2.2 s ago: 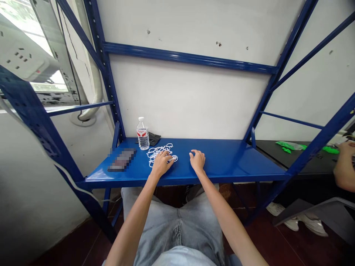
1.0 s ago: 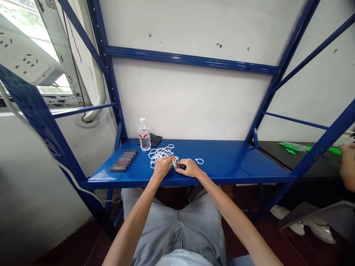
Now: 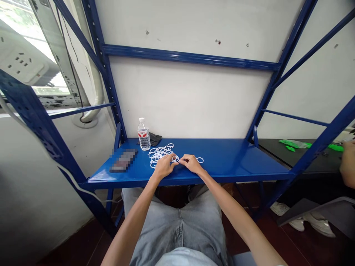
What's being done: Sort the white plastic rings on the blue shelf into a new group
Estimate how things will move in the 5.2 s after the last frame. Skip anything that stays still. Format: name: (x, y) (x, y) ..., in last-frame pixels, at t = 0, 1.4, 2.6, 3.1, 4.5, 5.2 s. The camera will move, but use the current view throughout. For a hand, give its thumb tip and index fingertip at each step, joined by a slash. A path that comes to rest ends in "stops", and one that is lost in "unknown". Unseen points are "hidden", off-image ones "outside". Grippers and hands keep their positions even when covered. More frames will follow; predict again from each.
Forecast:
white plastic ring: (176, 160) (189, 154) stops
white plastic ring: hidden hidden (176, 163) (176, 163) (179, 153) (184, 157)
left hand: (177, 162)/(177, 156) (174, 159)/(178, 161) (176, 162)/(178, 160) (177, 161)/(179, 161) (178, 161)/(176, 153) (169, 155)/(171, 154)
right hand: (179, 160)/(179, 163) (182, 156)/(180, 155) (180, 161)/(178, 162) (179, 161)/(177, 160) (185, 154)/(184, 155) (181, 158)/(179, 154)

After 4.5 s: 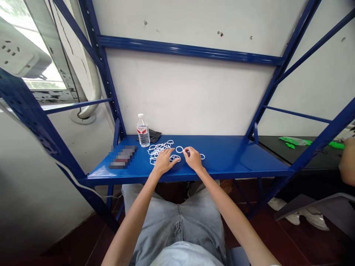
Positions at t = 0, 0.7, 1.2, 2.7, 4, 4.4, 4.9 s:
white plastic ring: hidden hidden (177, 157) (191, 148) stops
left hand: (178, 158)/(176, 150) (169, 151)/(171, 151) (175, 156)/(176, 154) (177, 159)/(175, 155) (173, 157)/(177, 153) stops
right hand: (184, 151)/(184, 152) (181, 154)/(179, 151) (175, 162)/(175, 156) (190, 147)/(191, 146) (182, 158)/(176, 151) stops

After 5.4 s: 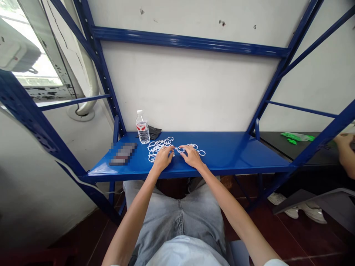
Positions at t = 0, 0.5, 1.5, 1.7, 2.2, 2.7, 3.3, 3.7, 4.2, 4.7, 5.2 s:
white plastic ring: hidden hidden hidden hidden hidden (174, 155) (175, 155) (177, 154) (187, 141) hidden hidden
left hand: (173, 152)/(176, 149) (173, 153)/(174, 154) (175, 153)/(176, 150) (178, 155)/(179, 149) (170, 153)/(172, 151) (171, 152)/(176, 150) (174, 152)/(177, 150) (175, 156)/(177, 151) (168, 148)/(167, 145) (169, 151)/(168, 148) (173, 153)/(170, 156)
right hand: (181, 152)/(179, 147) (187, 148)/(185, 144) (181, 153)/(179, 148) (178, 158)/(174, 154) (189, 146)/(188, 143) (180, 155)/(175, 152) (178, 158)/(177, 159) (180, 155)/(179, 156) (189, 145)/(189, 148) (184, 149)/(183, 150) (178, 157)/(179, 158)

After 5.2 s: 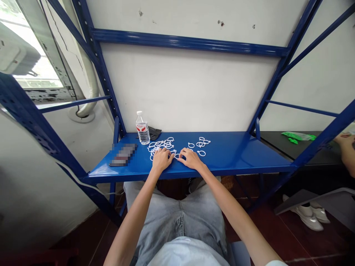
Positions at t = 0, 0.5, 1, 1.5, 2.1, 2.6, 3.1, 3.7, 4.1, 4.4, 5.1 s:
white plastic ring: (177, 156) (178, 154) (178, 156) (190, 146) hidden hidden hidden hidden hidden hidden hidden
white plastic ring: hidden hidden hidden hidden (172, 156) (175, 157) (174, 157) (189, 146) hidden hidden hidden
left hand: (173, 153)/(170, 157) (175, 154)/(176, 153) (173, 154)/(175, 157) (176, 156)/(173, 147) (175, 156)/(174, 150) (177, 159)/(179, 152) (178, 158)/(180, 149) (169, 154)/(172, 152) (173, 154)/(177, 153) (173, 155)/(178, 155) (173, 156)/(174, 157)
right hand: (178, 158)/(179, 158) (179, 155)/(177, 156) (177, 159)/(176, 153) (187, 146)/(190, 139) (180, 156)/(176, 154) (179, 156)/(178, 156) (180, 155)/(179, 157) (188, 149)/(185, 147) (181, 155)/(177, 148) (177, 159)/(176, 157) (179, 156)/(180, 157)

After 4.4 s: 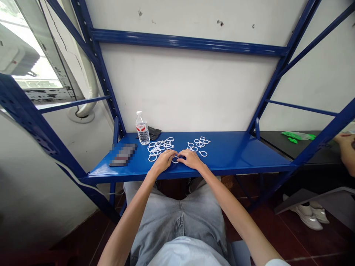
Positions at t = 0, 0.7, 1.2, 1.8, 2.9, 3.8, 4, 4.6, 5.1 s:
white plastic ring: hidden hidden hidden hidden hidden hidden (170, 148) (181, 153) (181, 153)
left hand: (173, 155)/(178, 155) (173, 155)/(174, 157) (175, 158)/(177, 157) (176, 159)/(177, 160) (174, 157)/(175, 157) (172, 153)/(170, 158) (172, 148)/(173, 152) (177, 154)/(179, 152) (178, 155)/(180, 155)
right hand: (177, 159)/(176, 157) (179, 156)/(180, 157) (181, 157)/(178, 158) (178, 159)/(177, 156) (177, 161)/(175, 154) (179, 154)/(178, 150) (177, 159)/(175, 152) (180, 157)/(178, 150) (181, 156)/(179, 149)

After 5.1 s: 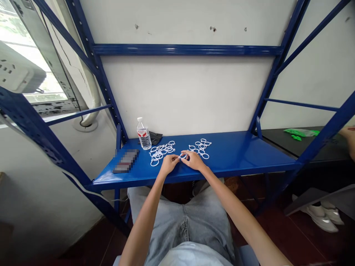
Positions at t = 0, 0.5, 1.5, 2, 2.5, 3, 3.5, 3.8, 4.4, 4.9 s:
white plastic ring: (183, 156) (183, 156) (178, 161) (179, 160) (180, 162) (179, 163) (178, 163) (194, 146) hidden hidden
white plastic ring: hidden hidden hidden hidden hidden hidden hidden hidden (175, 158) (183, 164)
left hand: (179, 158)/(181, 159) (179, 157)/(181, 158) (176, 162)/(178, 163) (174, 163)/(178, 164) (173, 163)/(178, 165) (181, 165)/(183, 162) (181, 164)/(180, 162) (169, 158)/(167, 153) (175, 157)/(176, 159) (184, 162)/(185, 163)
right hand: (182, 159)/(180, 152) (182, 159)/(181, 155) (182, 158)/(179, 159) (183, 158)/(182, 161) (183, 160)/(182, 162) (182, 160)/(182, 162) (182, 160)/(181, 161) (194, 148)/(193, 147) (182, 158)/(179, 153) (184, 154)/(184, 156)

